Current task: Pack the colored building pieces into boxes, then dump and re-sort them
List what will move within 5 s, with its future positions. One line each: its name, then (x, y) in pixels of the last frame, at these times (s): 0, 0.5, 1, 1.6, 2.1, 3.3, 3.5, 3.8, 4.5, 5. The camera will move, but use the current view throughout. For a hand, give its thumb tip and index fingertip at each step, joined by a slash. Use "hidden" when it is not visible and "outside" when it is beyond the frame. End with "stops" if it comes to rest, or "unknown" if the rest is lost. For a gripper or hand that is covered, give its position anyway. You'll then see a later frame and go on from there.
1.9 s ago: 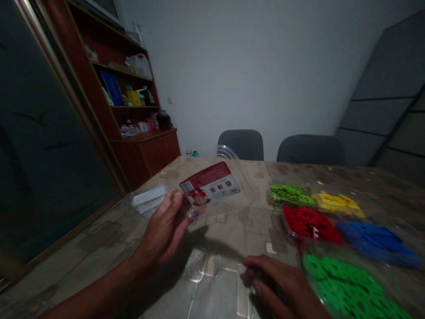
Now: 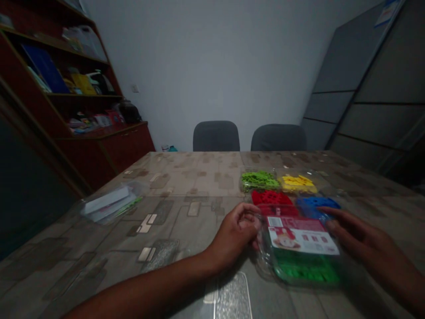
clear lid with red and white label: (302, 239) (311, 247) (311, 249) (311, 263) (310, 261) (308, 259) (310, 261) (304, 260) (292, 280) (283, 284)
clear box of dark green pieces: (304, 261) (310, 261) (310, 263) (310, 277) (308, 275) (307, 274) (309, 276) (303, 278) (287, 288) (281, 290)
left hand: (265, 224)/(259, 216) (275, 237)/(267, 225) (279, 240)/(268, 223) (272, 239)/(263, 233) (271, 239)/(266, 233) (271, 230)/(269, 237) (269, 228)/(268, 234) (265, 228)/(267, 232) (259, 252)/(250, 231) (270, 242)/(269, 228)
right hand: (324, 221)/(315, 212) (335, 229)/(326, 222) (330, 230)/(321, 224) (320, 231)/(319, 235) (317, 229)/(316, 237) (314, 225)/(306, 232) (314, 224)/(303, 231) (312, 229)/(309, 243) (310, 251)/(319, 271) (280, 240)/(282, 249)

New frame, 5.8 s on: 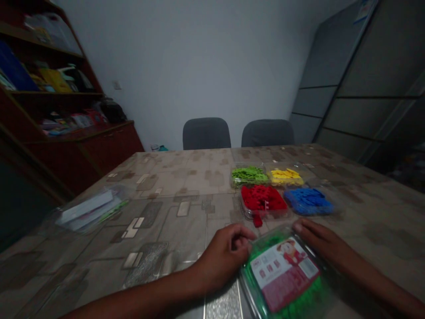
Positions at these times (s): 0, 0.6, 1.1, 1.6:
clear lid with red and white label: (284, 271) (285, 252) (285, 252) (284, 244)
clear box of dark green pieces: (284, 281) (286, 266) (286, 265) (285, 257)
left hand: (256, 246)/(254, 243) (259, 249)/(245, 231) (258, 249)/(246, 229) (260, 239)/(247, 224)
right hand: (293, 225)/(300, 240) (297, 220)/(290, 223) (297, 219)/(288, 221) (302, 214)/(290, 213)

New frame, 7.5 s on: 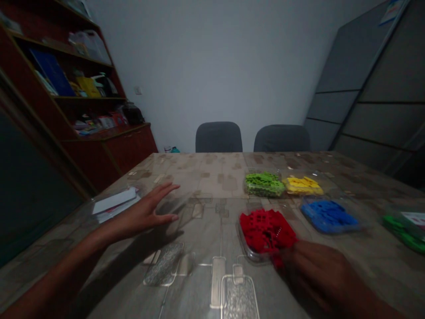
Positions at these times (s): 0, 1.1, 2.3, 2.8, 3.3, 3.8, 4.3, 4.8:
plain clear lid: (178, 206) (190, 221) (205, 242) (261, 219) (267, 224) (268, 225) (265, 229) (265, 229)
left hand: (177, 216)/(179, 188) (191, 219)/(196, 194) (195, 214)/(225, 217) (232, 197)/(246, 208) (246, 220)/(237, 210) (245, 223)/(238, 212) (239, 223)/(236, 211) (238, 222)/(236, 213)
right hand: (294, 260)/(282, 263) (287, 274)/(282, 283) (273, 219)/(262, 210) (286, 199)/(281, 195) (290, 209)/(288, 210) (289, 212)/(281, 206) (291, 222)/(285, 216) (291, 221)/(293, 227)

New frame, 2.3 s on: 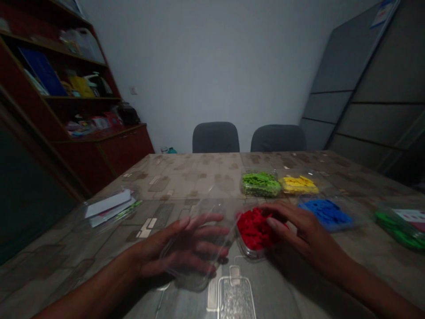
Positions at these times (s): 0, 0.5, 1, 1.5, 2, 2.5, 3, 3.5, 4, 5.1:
plain clear lid: (201, 244) (257, 220) (265, 224) (265, 224) (262, 229) (262, 229) (259, 229) (258, 228) (258, 228) (263, 233)
left hand: (191, 216)/(222, 218) (228, 198)/(243, 209) (243, 220)/(235, 211) (242, 224)/(236, 212) (236, 223)/(233, 212) (235, 223)/(233, 214) (229, 227)/(228, 217) (230, 223)/(227, 211) (233, 221)/(229, 212) (240, 229)/(241, 208)
right hand: (270, 219)/(258, 211) (283, 199)/(278, 195) (287, 209)/(285, 210) (286, 211)/(278, 206) (288, 221)/(282, 215) (288, 220)/(290, 226) (288, 218)/(298, 237) (283, 217)/(283, 222) unknown

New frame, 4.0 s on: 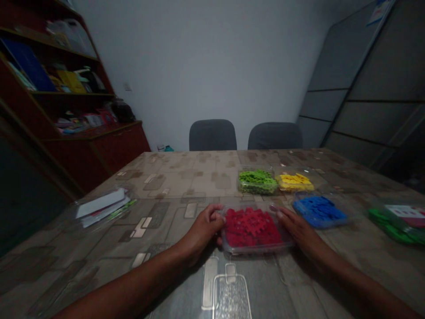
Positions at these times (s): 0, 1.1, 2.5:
left hand: (229, 219)/(225, 210) (236, 227)/(237, 206) (244, 244)/(236, 208)

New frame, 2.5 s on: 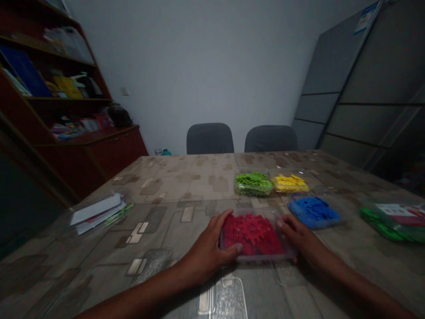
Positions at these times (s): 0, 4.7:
clear box of red pieces: (252, 237) (345, 188)
plain clear lid: (254, 233) (346, 183)
clear box of blue pieces: (313, 212) (299, 220)
left hand: (241, 246)/(232, 211) (114, 213)/(116, 204)
right hand: (274, 219)/(277, 229) (292, 237)/(280, 222)

